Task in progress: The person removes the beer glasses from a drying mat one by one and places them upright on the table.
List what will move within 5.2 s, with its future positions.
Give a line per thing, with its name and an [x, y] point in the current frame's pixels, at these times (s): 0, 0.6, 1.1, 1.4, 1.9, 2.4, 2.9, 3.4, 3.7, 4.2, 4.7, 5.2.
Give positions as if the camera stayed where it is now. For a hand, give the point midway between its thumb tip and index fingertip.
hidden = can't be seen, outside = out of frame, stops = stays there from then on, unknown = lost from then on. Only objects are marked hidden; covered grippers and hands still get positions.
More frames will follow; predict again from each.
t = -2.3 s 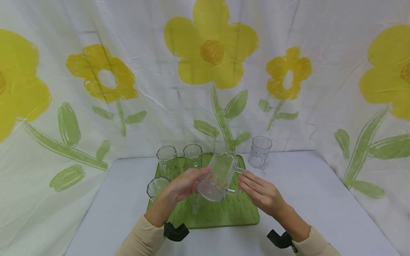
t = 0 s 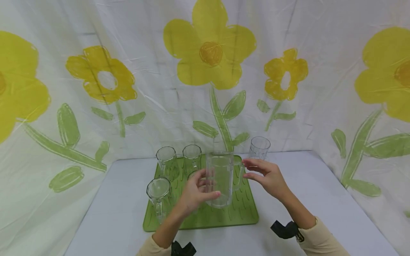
clear glass beer mug: [220, 180] [224, 184] [225, 186] [226, 187] [225, 187] [226, 183] [228, 177] [234, 164] [239, 154] [248, 143] [259, 134] [271, 131]
left hand: [213, 181] [217, 186] [218, 188] [218, 189] [218, 189] [217, 187] [209, 184] [192, 183] [178, 179] [154, 180] [143, 192] [143, 204]
right hand: [242, 169] [241, 172] [243, 174] [243, 176] [244, 176] [245, 175] [248, 171] [254, 162] [260, 155] [268, 148] [277, 141] [287, 137]

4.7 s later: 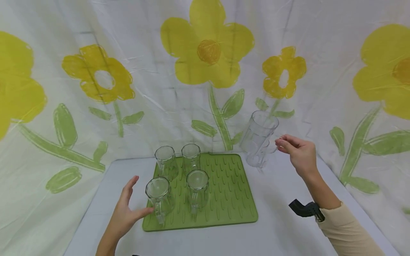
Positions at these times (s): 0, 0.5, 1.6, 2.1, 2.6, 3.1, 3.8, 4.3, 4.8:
clear glass beer mug: [258, 133] [270, 129] [285, 126] [286, 132] [284, 137] [278, 148] stops
left hand: [142, 192] [142, 204] [151, 215] stops
right hand: [276, 140] [286, 135] [298, 134] [299, 139] [294, 144] [287, 153] [285, 158] stops

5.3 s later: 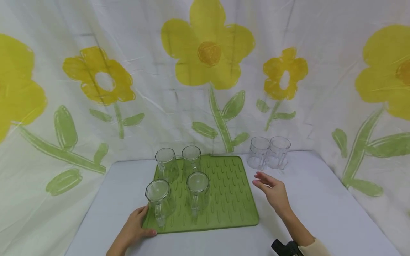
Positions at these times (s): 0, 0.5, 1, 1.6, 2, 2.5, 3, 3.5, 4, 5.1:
clear glass beer mug: [198, 192] [198, 192] [198, 192] [198, 192] [198, 191] [202, 191] [205, 193] [207, 195] [208, 196] [213, 189]
right hand: [253, 178] [223, 193] [203, 208] [189, 214] [189, 211] [200, 210] [210, 210] [217, 208] [221, 204] [227, 194]

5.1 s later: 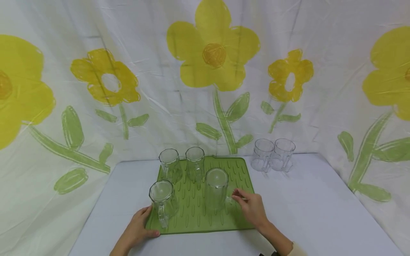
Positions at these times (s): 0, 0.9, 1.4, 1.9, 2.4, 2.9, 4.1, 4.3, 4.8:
clear glass beer mug: [216, 191] [222, 180] [223, 177] [223, 171] [223, 170] [222, 172] stops
right hand: [230, 196] [237, 184] [239, 180] [241, 176] [243, 175] stops

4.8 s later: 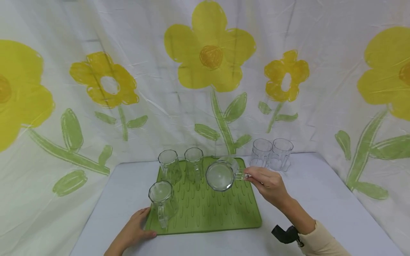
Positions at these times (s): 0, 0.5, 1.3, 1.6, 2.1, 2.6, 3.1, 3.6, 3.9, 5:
clear glass beer mug: [222, 174] [223, 173] [220, 174] [218, 176] [217, 180] [216, 183] [215, 183] [215, 182] stops
left hand: [151, 221] [126, 191] [174, 166] [189, 165] [202, 169] [208, 173] stops
right hand: [243, 176] [244, 175] [242, 177] [240, 179] [238, 181] [237, 184] [235, 185] [235, 184] [233, 182] [235, 179]

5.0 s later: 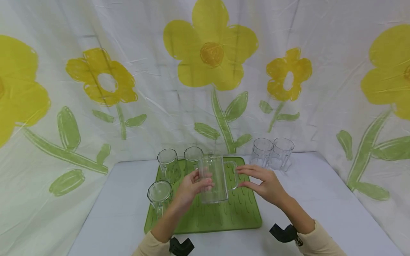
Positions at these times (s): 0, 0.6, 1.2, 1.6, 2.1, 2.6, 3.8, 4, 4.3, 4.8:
clear glass beer mug: [214, 180] [217, 183] [221, 188] [223, 191] [224, 190] [225, 191] [226, 191] [225, 191] [225, 190] [225, 187]
left hand: [207, 175] [210, 178] [215, 185] [217, 190] stops
right hand: [236, 180] [240, 174] [241, 173] [239, 177] [241, 179] stops

